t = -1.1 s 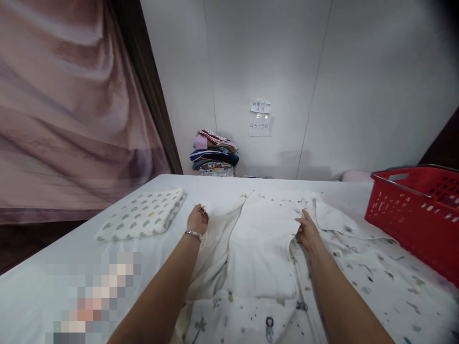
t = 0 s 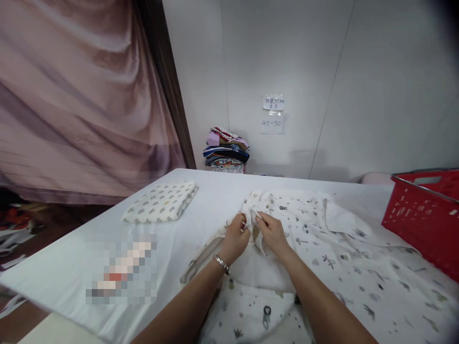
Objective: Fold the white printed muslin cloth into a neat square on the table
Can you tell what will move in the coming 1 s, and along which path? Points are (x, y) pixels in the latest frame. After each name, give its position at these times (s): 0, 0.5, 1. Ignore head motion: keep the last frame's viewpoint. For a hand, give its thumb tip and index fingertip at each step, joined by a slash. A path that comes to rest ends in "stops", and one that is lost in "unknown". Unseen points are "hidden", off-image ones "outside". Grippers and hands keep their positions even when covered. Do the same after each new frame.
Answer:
left hand: (246, 231)/(247, 228) (248, 232)/(251, 226) (250, 217)/(247, 224)
right hand: (258, 219)/(250, 213) (256, 225)/(247, 215) (250, 234)/(241, 218)

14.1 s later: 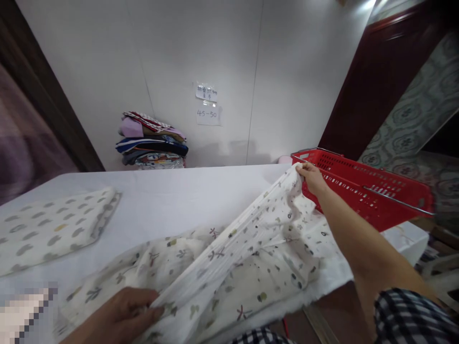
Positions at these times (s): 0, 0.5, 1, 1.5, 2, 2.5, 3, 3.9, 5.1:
white printed muslin cloth: (229, 266) (240, 255) (240, 263) (238, 270) (240, 276) (242, 274) (248, 274) (243, 276) (243, 271)
right hand: (291, 170)/(293, 174) (319, 166)/(322, 167) (316, 177)/(319, 177) (327, 179)/(331, 177) (344, 202)/(346, 194) (351, 207)/(352, 201) (349, 210)/(352, 207) (376, 234)/(369, 228) (327, 202)/(327, 203)

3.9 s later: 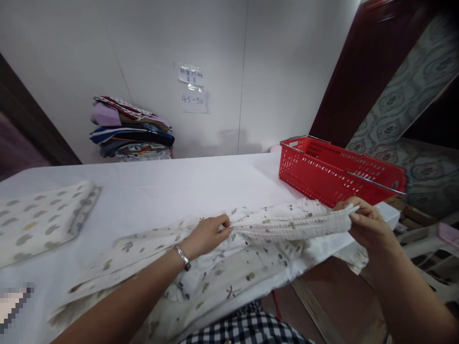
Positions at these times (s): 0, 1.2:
left hand: (230, 229)/(229, 232) (213, 232)/(217, 231)
right hand: (351, 214)/(347, 209) (310, 187)/(311, 188)

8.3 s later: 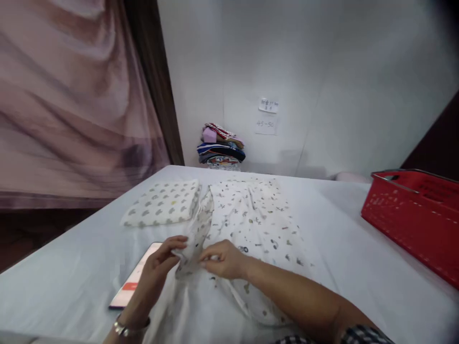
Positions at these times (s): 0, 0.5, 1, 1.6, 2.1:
white printed muslin cloth: (247, 239) (241, 249) (249, 240) (251, 238) (255, 238)
left hand: (181, 254)/(184, 249) (191, 247)/(185, 235) (211, 253)/(206, 242) (217, 255)/(211, 244) (214, 251)/(210, 243)

